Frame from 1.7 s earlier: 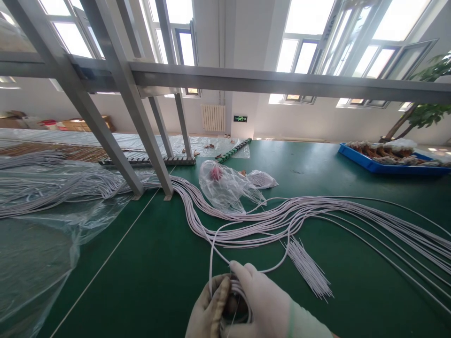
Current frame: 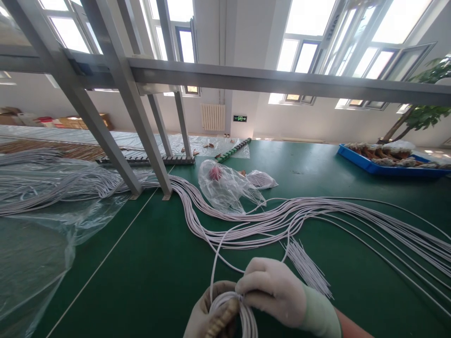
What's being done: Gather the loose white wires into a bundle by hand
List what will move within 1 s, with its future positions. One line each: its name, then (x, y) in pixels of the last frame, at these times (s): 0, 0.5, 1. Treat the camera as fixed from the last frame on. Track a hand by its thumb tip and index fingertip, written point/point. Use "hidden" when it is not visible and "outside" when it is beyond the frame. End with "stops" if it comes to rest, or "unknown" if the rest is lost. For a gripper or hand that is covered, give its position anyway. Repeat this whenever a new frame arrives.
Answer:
coiled white cable: (233, 312) (236, 317) (244, 322)
right hand: (240, 304)/(235, 300) (244, 302)/(244, 297) (255, 318)/(267, 323)

